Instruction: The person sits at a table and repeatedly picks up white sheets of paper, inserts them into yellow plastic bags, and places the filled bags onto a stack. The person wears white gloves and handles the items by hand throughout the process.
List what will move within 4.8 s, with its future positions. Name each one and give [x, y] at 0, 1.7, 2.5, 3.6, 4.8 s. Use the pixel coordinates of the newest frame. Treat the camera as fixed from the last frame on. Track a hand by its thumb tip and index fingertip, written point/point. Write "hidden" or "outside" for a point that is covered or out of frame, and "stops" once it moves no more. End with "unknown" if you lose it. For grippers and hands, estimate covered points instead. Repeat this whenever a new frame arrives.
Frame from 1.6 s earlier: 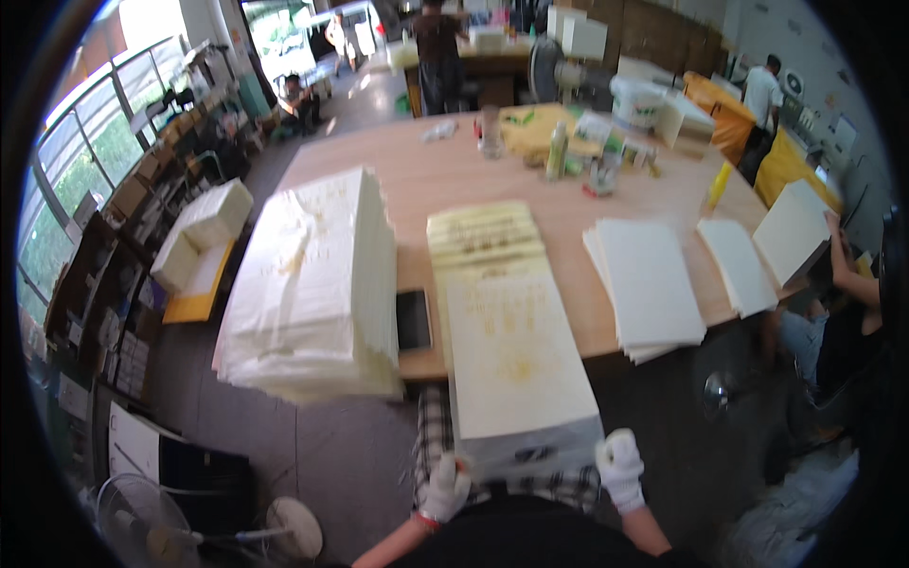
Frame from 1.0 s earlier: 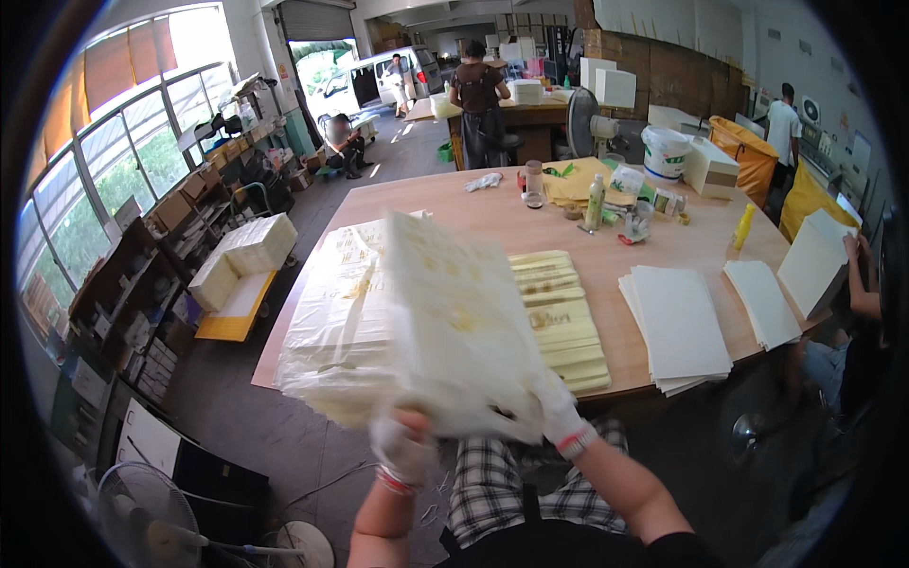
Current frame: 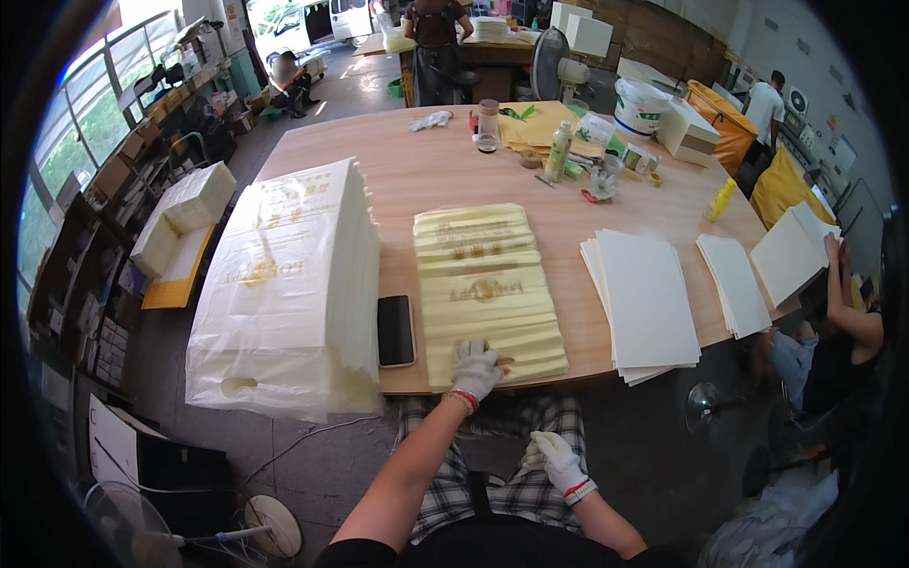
yellow plastic bag: [487, 293] [501, 295] [486, 297] [496, 307] [498, 386]
white paper sheet: [648, 298] [652, 300] [593, 392] [500, 364] [500, 390]
left hand: [501, 365]/[493, 356] [502, 361]/[507, 335] [549, 425]/[548, 396] [520, 380]/[530, 362] [440, 497]/[444, 491]
right hand: [541, 438]/[532, 436] [619, 362]/[645, 328] [637, 406]/[615, 405] [556, 342]/[573, 322] [568, 469]/[576, 441]

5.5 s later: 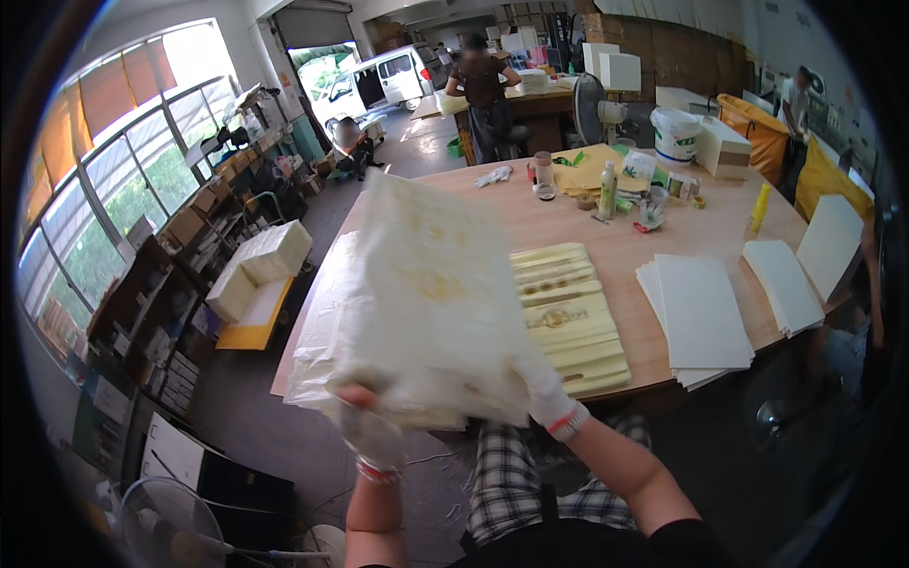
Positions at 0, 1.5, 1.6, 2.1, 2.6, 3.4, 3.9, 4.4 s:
yellow plastic bag: [433, 301] [373, 296] stops
yellow plastic bag: [568, 315] [559, 318] [554, 320] [558, 316] [558, 313] [555, 319] [564, 316] [588, 349]
white paper sheet: [702, 310] [702, 310] [702, 310] [702, 310] [703, 311] [655, 398] [670, 366] [607, 374]
left hand: [367, 393]/[371, 394] [575, 362]/[568, 359] [548, 330]/[550, 333] [579, 317]/[579, 303] [561, 365]/[557, 338] [613, 429]/[615, 407] [575, 365]/[569, 330] [643, 404]/[651, 381]
right hand: [509, 375]/[506, 356] [583, 357]/[573, 357] [583, 363]/[588, 364] [555, 357]/[556, 342] [675, 367]/[693, 335] [678, 424]/[677, 419] [656, 415]/[658, 403] [631, 411]/[639, 396]

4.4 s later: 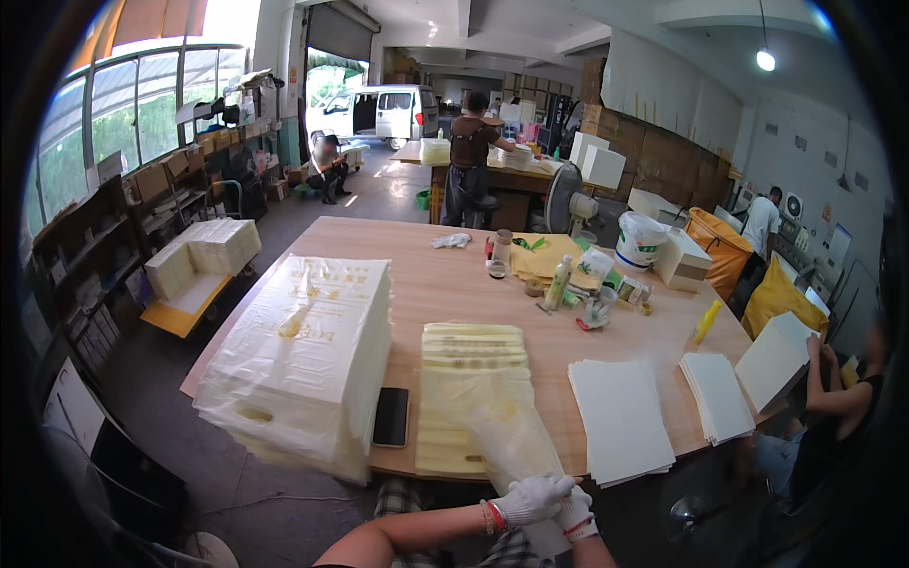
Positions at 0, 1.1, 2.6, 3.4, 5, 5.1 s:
yellow plastic bag: [504, 433] [478, 497] [302, 332] [293, 331] stops
white paper sheet: [520, 461] [481, 502] hidden hidden hidden hidden
yellow plastic bag: hidden [482, 390] [482, 390] [482, 392] [509, 404] [508, 404]
left hand: [552, 494]/[564, 474] [415, 563]/[407, 555] [255, 446]/[262, 446] [481, 457]/[473, 455] [535, 512]/[543, 506] [542, 515]/[549, 509]
right hand: [539, 498]/[549, 485] [529, 567]/[537, 541] [372, 472]/[361, 470] [496, 497]/[486, 494] [605, 466]/[617, 454] [608, 465]/[618, 456]

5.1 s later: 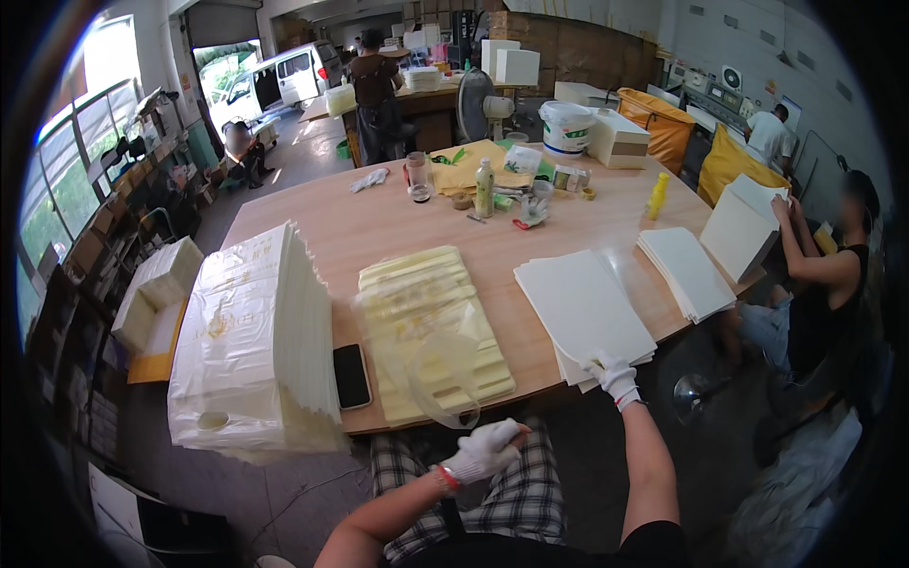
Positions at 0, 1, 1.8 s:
yellow plastic bag: [426, 338] [393, 354] [422, 345]
white paper sheet: [588, 310] [535, 372] [467, 424]
left hand: [522, 440]/[527, 432] [449, 381]/[419, 348] [431, 401]/[431, 387]
right hand: [584, 366]/[592, 354] [545, 431]/[549, 421] [518, 384]/[524, 362]

